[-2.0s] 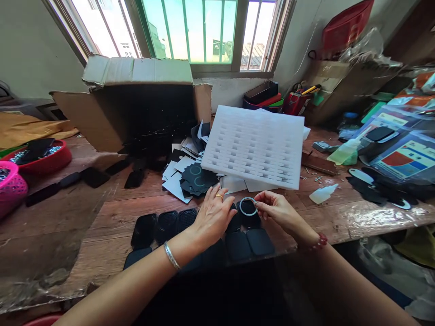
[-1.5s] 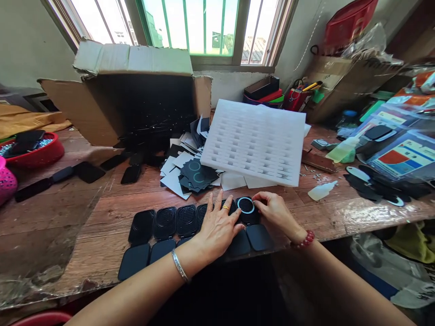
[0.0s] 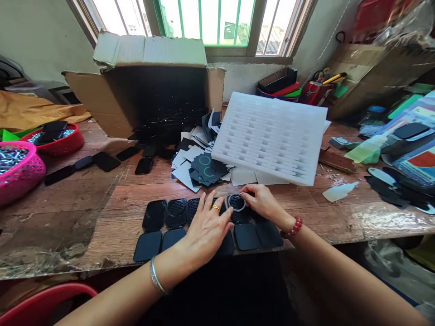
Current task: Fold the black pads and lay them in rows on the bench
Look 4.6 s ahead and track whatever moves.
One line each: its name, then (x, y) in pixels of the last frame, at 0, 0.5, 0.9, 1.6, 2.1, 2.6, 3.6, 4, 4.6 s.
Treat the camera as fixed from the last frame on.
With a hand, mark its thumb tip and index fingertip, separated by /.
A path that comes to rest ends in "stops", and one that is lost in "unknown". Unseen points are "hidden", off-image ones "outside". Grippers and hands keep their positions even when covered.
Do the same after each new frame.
silver magnet ring: hidden hidden hidden hidden (288, 172) (216, 205) stops
left hand: (231, 221)/(232, 209) (234, 223)/(233, 211) (231, 218)/(234, 207) (262, 187)/(263, 172) (257, 176)/(256, 164) (214, 240)/(214, 222) (222, 223)/(222, 206) (253, 186)/(251, 170) (190, 228)/(192, 218)
right hand: (241, 194)/(239, 199) (245, 198)/(240, 204) (246, 202)/(241, 206) (301, 172)/(297, 175) (296, 173)/(297, 169) (222, 198)/(219, 201) (298, 174)/(295, 178) (304, 172)/(307, 176) (215, 196)/(215, 199)

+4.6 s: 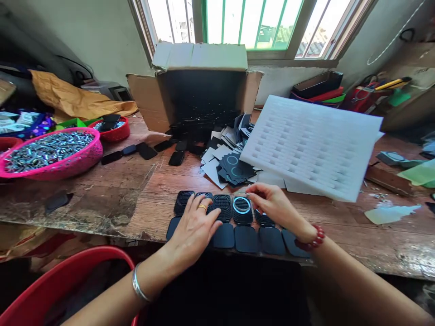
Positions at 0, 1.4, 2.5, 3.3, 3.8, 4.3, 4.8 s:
silver magnet ring: (241, 205) hidden hidden hidden (222, 200) stops
silver magnet ring: hidden hidden (220, 202) (202, 200) stops
left hand: (218, 220)/(220, 211) (251, 209)/(252, 191) (205, 220)/(202, 208) (203, 233)/(201, 214) (199, 225)/(202, 213) (282, 193)/(289, 176) (276, 177)/(280, 163)
right hand: (246, 193)/(245, 197) (351, 176)/(343, 177) (224, 190)/(225, 190) (209, 193)/(205, 197) (250, 187)/(247, 188) (338, 184)/(341, 186) (332, 176)/(333, 174)

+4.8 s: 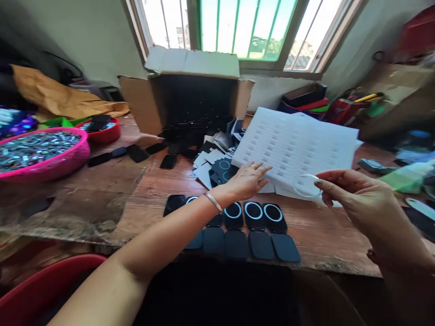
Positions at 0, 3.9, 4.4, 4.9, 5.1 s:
silver magnet ring: (307, 186) (176, 202) stops

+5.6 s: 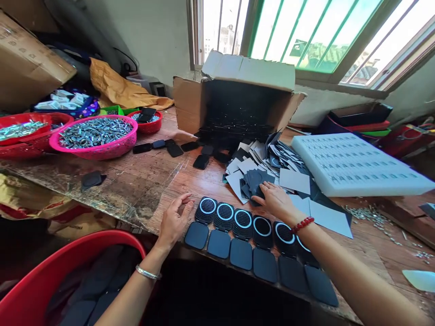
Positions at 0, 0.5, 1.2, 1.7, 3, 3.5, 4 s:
black adhesive pad with circle: hidden hidden (261, 218) (267, 236) hidden (216, 244) hidden
black adhesive pad with circle: hidden hidden hidden hidden (241, 231) (255, 237) (354, 277)
left hand: (192, 202)/(191, 195) (196, 198)/(199, 197) (269, 211)/(260, 206) (280, 225)/(275, 219) unknown
right hand: (253, 196)/(256, 189) (283, 175)/(278, 181) (279, 211)/(270, 208) (279, 214)/(271, 220) (249, 232)/(237, 221) (262, 225)/(256, 223) (376, 293)/(390, 303)

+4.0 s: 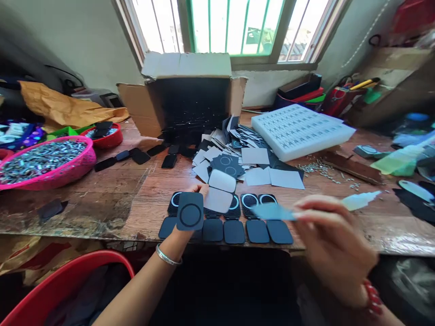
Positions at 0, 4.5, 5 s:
right hand: (288, 218)/(288, 219) (285, 293)/(286, 294) (280, 291)/(282, 288)

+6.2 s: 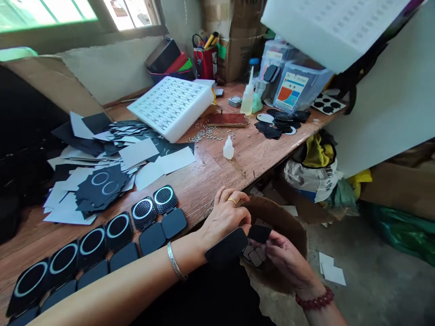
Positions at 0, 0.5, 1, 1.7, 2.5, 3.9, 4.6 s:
silver magnet ring: (31, 278) (31, 278) (31, 278) (31, 278) (31, 278) outside hidden
black hinged holder: (27, 299) (27, 299) (27, 299) (27, 299) (34, 305) outside outside
black adhesive pad with circle: (226, 248) (216, 251) (163, 269) outside outside outside outside
black adhesive pad with circle: (259, 234) (248, 228) (203, 223) outside (44, 257) outside (21, 321)
left hand: (245, 225)/(247, 228) (237, 232)/(234, 218) (191, 234)/(189, 234) outside (20, 320)/outside outside outside/(19, 325)
right hand: (263, 245)/(254, 230) (257, 246)/(249, 226) (248, 223)/(246, 218) (20, 324)/(25, 315) (36, 259)/(70, 245) outside/(21, 283) (12, 306)/(58, 289)

